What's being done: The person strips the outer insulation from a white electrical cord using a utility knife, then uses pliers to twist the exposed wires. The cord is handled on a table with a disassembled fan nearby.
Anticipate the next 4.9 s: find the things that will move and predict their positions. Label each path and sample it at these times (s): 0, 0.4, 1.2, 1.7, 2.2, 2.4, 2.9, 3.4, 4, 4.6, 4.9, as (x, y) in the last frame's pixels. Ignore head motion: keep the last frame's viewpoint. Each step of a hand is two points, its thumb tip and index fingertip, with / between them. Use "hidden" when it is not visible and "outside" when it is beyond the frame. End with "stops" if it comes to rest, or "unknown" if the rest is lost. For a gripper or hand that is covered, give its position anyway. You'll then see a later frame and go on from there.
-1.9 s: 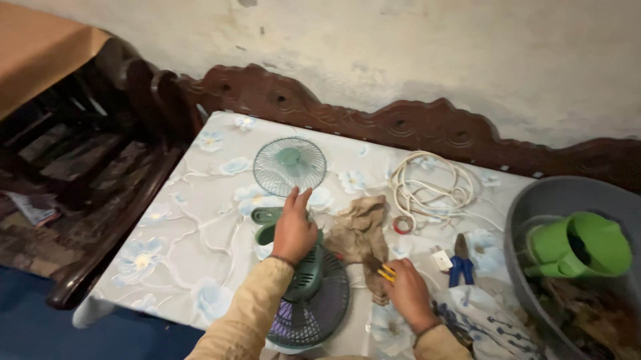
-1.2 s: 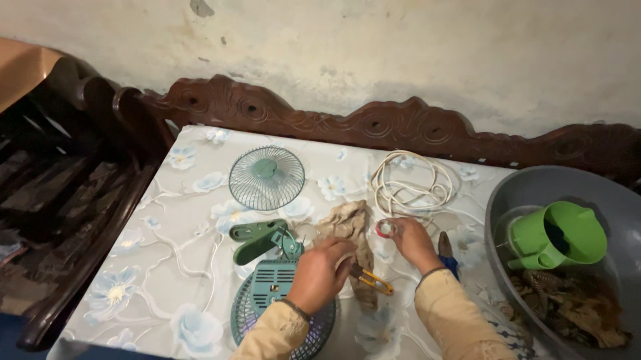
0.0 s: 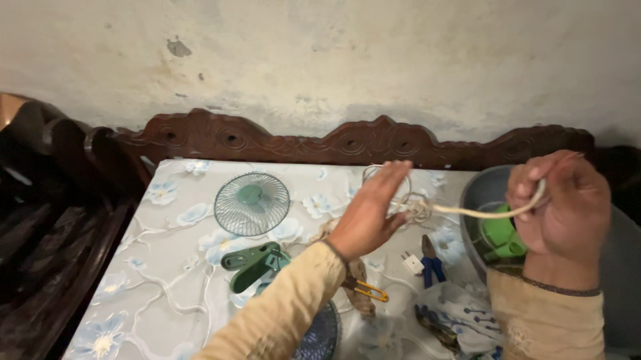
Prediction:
white electrical cord: (421, 205) (397, 209) (385, 202) (386, 202) (384, 201) (378, 203) (374, 200) (378, 198) (373, 199) stops
blue-handled pliers: (431, 262) (431, 262) (431, 262) (431, 262) (431, 262) (431, 262) (431, 255) (440, 218) (406, 236) stops
blue and white patterned cloth: (461, 320) (461, 320) (461, 320) (461, 320) (505, 325) (518, 327) (500, 316) stops
left hand: (410, 214)/(408, 175) (413, 238)/(416, 229) (348, 211)/(353, 211) (367, 232)/(374, 230) (358, 222)/(364, 222) (343, 211)/(348, 212) (327, 208)/(332, 208) (343, 208)/(349, 211) (366, 229)/(368, 221) (369, 237)/(374, 225) (377, 237)/(377, 229)
right hand: (566, 164)/(536, 182) (594, 173)/(558, 190) (400, 279)/(402, 271) (370, 297)/(368, 284) (451, 308)/(454, 297) (454, 299)/(458, 294) (425, 268)/(436, 270) (432, 257)/(414, 236) (413, 289)/(393, 269) (404, 296)/(380, 265) (394, 293)/(386, 274)

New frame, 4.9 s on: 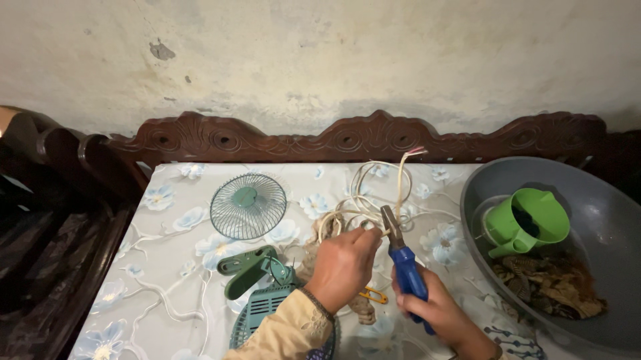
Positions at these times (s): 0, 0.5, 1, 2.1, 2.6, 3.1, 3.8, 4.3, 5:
white electrical cord: (373, 200) (380, 203) (378, 209) (373, 209) (376, 212) (379, 219) (380, 220) (377, 223) (373, 221)
yellow-handled snips: (373, 295) (373, 295) (373, 295) (362, 289) (395, 272) (380, 291) (377, 306) (379, 292) (368, 302)
blue-handled pliers: (405, 265) (432, 261) (440, 273) (444, 288) stops
left hand: (379, 243)/(379, 235) (364, 232)/(374, 231) (324, 220)/(329, 203) (310, 241)/(317, 232) (324, 251)/(331, 250) (350, 269)/(356, 282) (356, 276)/(354, 283) (360, 275)/(365, 280) (353, 279)/(339, 297)
right hand: (400, 300)/(392, 279) (424, 278)/(416, 259) (429, 291)/(451, 271) (379, 295)/(367, 269) (407, 271)/(395, 258) (365, 279)/(356, 255) (365, 287)/(359, 250) (370, 283)/(364, 248) (360, 290)/(354, 254)

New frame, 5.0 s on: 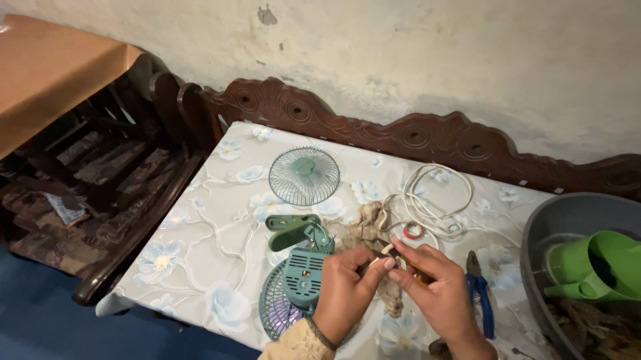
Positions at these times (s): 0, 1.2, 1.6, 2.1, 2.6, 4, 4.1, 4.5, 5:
yellow-handled snips: (409, 264) (417, 270) (425, 255) (423, 266) (420, 268) (423, 263) (423, 266) (422, 268) (418, 261)
left hand: (390, 261)/(371, 274) (400, 261)/(391, 270) (391, 257)/(399, 254) (399, 262)/(399, 264) (410, 258)/(392, 265) (402, 260)/(397, 252) (404, 260)/(399, 252) (408, 260)/(388, 262) (379, 247)/(389, 247)
right hand: (393, 275)/(396, 239) (401, 273)/(414, 238) (414, 261)/(416, 231) (407, 275)/(408, 239) (405, 273)/(413, 241) (407, 272)/(415, 236) (408, 272)/(420, 238) (412, 272)/(429, 239) (407, 269)/(410, 235)

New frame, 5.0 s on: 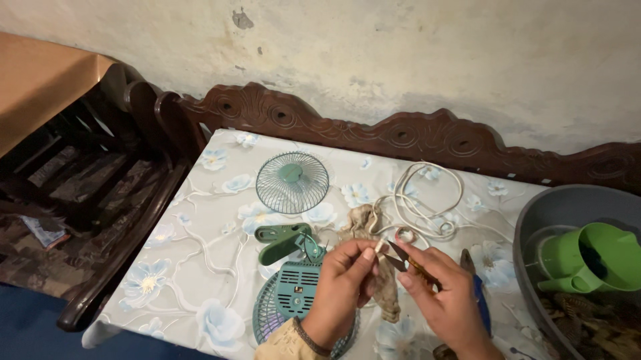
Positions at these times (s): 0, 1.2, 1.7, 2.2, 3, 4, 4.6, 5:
yellow-handled snips: (412, 266) (410, 275) (411, 281) (422, 267) (411, 274) (418, 268) (417, 262) (418, 267)
left hand: (371, 254)/(381, 253) (380, 266)/(390, 267) (395, 272)/(385, 277) (385, 265)/(386, 264) (391, 269)/(383, 282) (379, 261)/(386, 259) (390, 277)/(391, 259) (387, 268)/(390, 260)
right hand: (400, 275)/(402, 239) (397, 281)/(399, 247) (398, 286)/(404, 253) (407, 274)/(413, 241) (396, 283)/(404, 244) (405, 276)/(411, 246) (405, 265)/(406, 235) (400, 276)/(402, 248)

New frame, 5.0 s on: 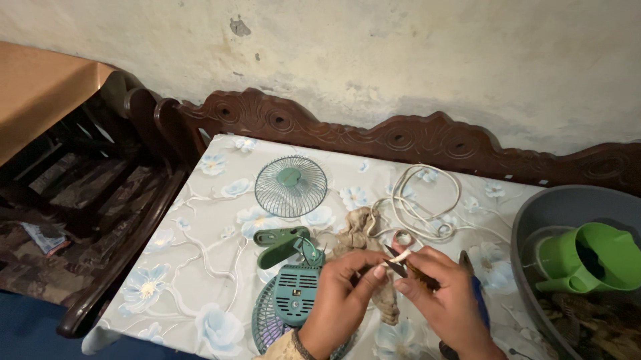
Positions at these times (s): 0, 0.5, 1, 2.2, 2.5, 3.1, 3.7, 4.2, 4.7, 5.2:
yellow-handled snips: (413, 270) (415, 276) (411, 279) (413, 285) (413, 280) (417, 291) (420, 295) (413, 292) stops
left hand: (382, 271)/(386, 263) (386, 278)/(392, 271) (389, 281)/(389, 271) (393, 285)/(396, 279) (391, 287)/(390, 275) (390, 295)/(393, 280) (396, 300)/(402, 301) (397, 295)/(400, 292) (399, 297)/(405, 282) (395, 299)/(402, 284)
right hand: (395, 279)/(397, 251) (399, 289)/(398, 262) (396, 287)/(398, 270) (397, 290)/(397, 281) (404, 286)/(397, 255) (398, 296)/(407, 268) (410, 306)/(402, 282) (405, 305)/(409, 295) (417, 295)/(408, 282) (414, 301)/(415, 293)

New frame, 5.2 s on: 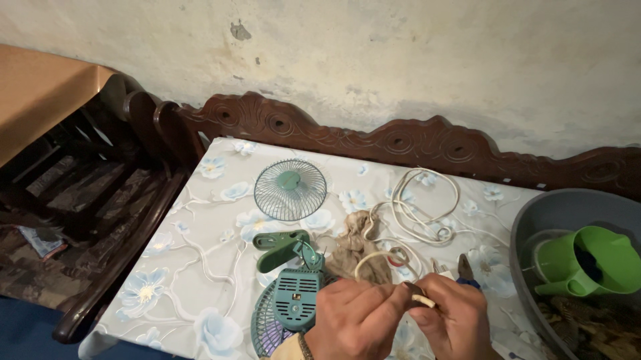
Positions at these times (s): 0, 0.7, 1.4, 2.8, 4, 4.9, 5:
left hand: (397, 302)/(404, 287) (399, 304)/(403, 316) (398, 291)/(400, 281) (397, 283)/(403, 279) (390, 277)/(394, 264) stops
right hand: (415, 305)/(416, 297) (407, 322)/(425, 300) (409, 288)/(409, 293) (407, 284)/(411, 294) (413, 284)/(414, 279) stops

